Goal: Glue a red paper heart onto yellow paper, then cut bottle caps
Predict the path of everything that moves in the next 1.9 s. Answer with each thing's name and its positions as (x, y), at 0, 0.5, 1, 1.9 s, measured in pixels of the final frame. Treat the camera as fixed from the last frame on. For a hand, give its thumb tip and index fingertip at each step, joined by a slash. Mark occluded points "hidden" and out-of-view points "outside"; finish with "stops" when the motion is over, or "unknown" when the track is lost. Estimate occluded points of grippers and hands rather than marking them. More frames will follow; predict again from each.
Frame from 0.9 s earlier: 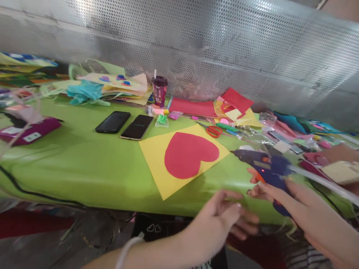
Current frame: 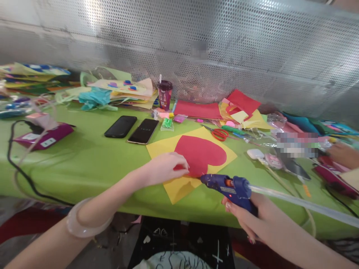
blue hot glue gun: (233, 189) (223, 187) (221, 185) (221, 185)
long translucent glue stick: (303, 203) (286, 202) (275, 197) (269, 195)
right hand: (226, 201)/(229, 209) (216, 200)/(230, 216) (212, 196)/(236, 220) (211, 198)/(222, 215)

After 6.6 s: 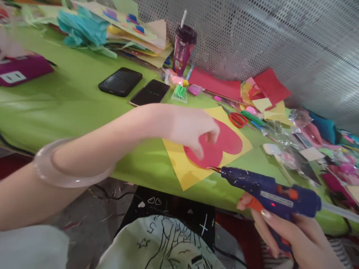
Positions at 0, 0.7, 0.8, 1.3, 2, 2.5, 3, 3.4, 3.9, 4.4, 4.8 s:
blue hot glue gun: (275, 198) (268, 191) (268, 190) (255, 185) (254, 185) (255, 184) (256, 189) (267, 190) (264, 193) (245, 186) (247, 189)
long translucent glue stick: (342, 213) (329, 204) (329, 203) (320, 207) (324, 206) (327, 207) (336, 213) (353, 210) outside (342, 236) (344, 240)
red paper heart: (213, 142) (215, 137) (215, 136) (215, 136) (213, 136) (213, 135) (214, 137) (216, 139) (220, 143) stops
yellow paper sheet: (204, 146) (204, 146) (204, 146) (204, 146) (204, 146) (204, 146) (204, 146) (207, 146) (211, 153) stops
left hand: (206, 151)/(212, 145) (198, 148)/(195, 153) (198, 147)/(196, 152) (200, 149)/(194, 154) (198, 151)/(194, 154) (197, 150)/(193, 154) (200, 150)/(194, 156) (203, 152)/(199, 159) (215, 161)/(211, 164) (214, 161)/(213, 164) (216, 164)/(213, 166)
right hand: (254, 200)/(265, 239) (250, 192)/(234, 196) (250, 191)/(240, 207) (243, 191)/(236, 199) (241, 193)/(255, 221) (241, 194)/(263, 231) (244, 200)/(270, 240) (256, 198)/(271, 230) (254, 203)/(253, 214) (237, 196)/(247, 215) (240, 200)/(251, 221)

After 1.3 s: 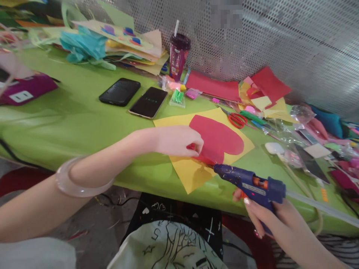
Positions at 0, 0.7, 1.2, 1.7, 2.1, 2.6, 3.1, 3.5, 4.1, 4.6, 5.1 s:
blue hot glue gun: (256, 188) (255, 187) (256, 186) (257, 191) (268, 192) (265, 195) (245, 188) (247, 192) (258, 199) (257, 201) (314, 189)
long translucent glue stick: (323, 208) (327, 207) (330, 208) (340, 214) (356, 210) outside (347, 239) (350, 243) outside outside outside
red paper heart: (213, 139) (211, 139) (211, 139) (212, 141) (214, 142) (218, 146) (219, 145) (219, 146) stops
yellow paper sheet: (203, 146) (203, 146) (203, 146) (203, 146) (204, 150) (210, 156) stops
left hand: (198, 153)/(194, 158) (197, 155)/(193, 158) (196, 154)/(193, 159) (198, 154)/(194, 160) (202, 156)/(198, 163) (214, 165)/(211, 167) (213, 164)/(213, 168) (215, 167)/(213, 169) (215, 168)/(212, 170) (215, 174)/(212, 171) (214, 164)/(212, 165)
right hand: (243, 194)/(237, 202) (242, 196)/(259, 224) (242, 197)/(267, 234) (245, 204)/(275, 244) (257, 201)/(275, 234) (255, 206)/(256, 217) (238, 200)/(249, 219) (241, 204)/(254, 225) (250, 213)/(253, 227) (257, 218)/(262, 233) (301, 199)/(280, 207)

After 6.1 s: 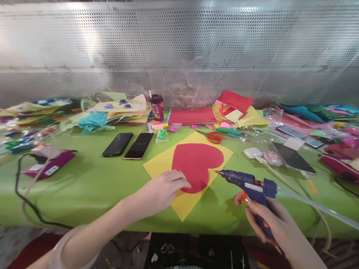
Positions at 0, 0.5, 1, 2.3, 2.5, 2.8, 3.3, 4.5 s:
blue hot glue gun: (254, 188) (264, 192) (277, 192) (303, 208) (297, 206) (287, 204) (254, 206) (214, 188)
long translucent glue stick: (319, 207) (332, 214) (345, 215) outside outside outside (329, 238) (275, 189)
red paper heart: (194, 164) (196, 164) (184, 182) (190, 185) (189, 185) (193, 182) (178, 172) (173, 171)
yellow paper sheet: (188, 171) (189, 171) (175, 195) (188, 202) (186, 202) (182, 193) (168, 184) (166, 181)
left hand: (173, 187)/(190, 190) (178, 177)/(190, 176) (179, 187)/(183, 182) (215, 195)/(218, 189) (214, 197)/(210, 178) (197, 188)/(208, 186) (192, 192)/(187, 184) (178, 188)/(174, 193)
right hand: (245, 195)/(236, 200) (253, 198)/(243, 202) (263, 199)/(252, 204) (284, 211)/(268, 210) (280, 208)/(264, 209) (273, 210)/(259, 211) (246, 212)/(236, 215) (209, 202)/(214, 208)

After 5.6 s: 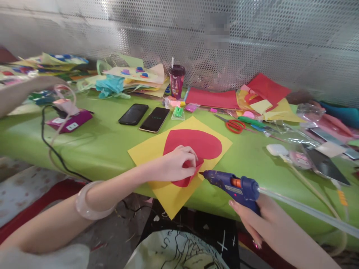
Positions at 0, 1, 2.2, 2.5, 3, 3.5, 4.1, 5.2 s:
blue hot glue gun: (237, 188) (240, 190) (271, 168) (279, 163) (268, 166) (284, 162) (293, 162) (263, 146)
long translucent glue stick: (309, 210) (307, 203) (350, 163) outside outside outside hidden outside
red paper heart: (188, 152) (186, 151) (187, 149) (188, 151) (194, 153) (199, 154) (199, 154) (195, 152)
yellow paper sheet: (180, 160) (180, 160) (180, 160) (180, 160) (183, 161) (191, 163) (191, 163) (185, 159)
left hand: (194, 169)/(190, 174) (195, 171)/(190, 173) (197, 170)/(199, 173) (198, 175)/(200, 175) (198, 176)/(202, 157) outside/(341, 109) unknown

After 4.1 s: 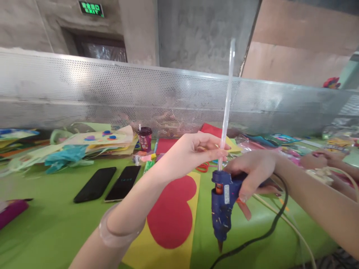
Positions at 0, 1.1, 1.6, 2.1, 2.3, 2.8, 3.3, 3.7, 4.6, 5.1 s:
blue hot glue gun: (224, 196) (213, 184) (254, 198) (237, 208) (231, 198) (234, 185) (229, 191) (228, 198) (227, 205) (226, 209)
long translucent glue stick: (228, 105) (208, 102) (296, 142) (240, 146) (254, 126) (290, 154) (275, 160) (268, 169) (268, 182) (265, 185)
red paper heart: (171, 208) (170, 206) (181, 206) (182, 198) (183, 195) (182, 194) (185, 195) (184, 195) (186, 198) (186, 198)
yellow paper sheet: (164, 221) (160, 220) (181, 223) (181, 211) (181, 206) (182, 205) (185, 205) (185, 203) stops
left hand: (228, 154)/(228, 154) (154, 208)/(159, 191) (169, 233)/(170, 216) unknown
right hand: (239, 202)/(242, 203) (224, 194)/(223, 191) (260, 212)/(251, 205) (256, 224)/(250, 214) (241, 208)/(241, 205) (237, 194)/(244, 204) (232, 201)/(237, 211) (231, 207)/(235, 217) (231, 217)/(232, 222) (229, 224)/(234, 235)

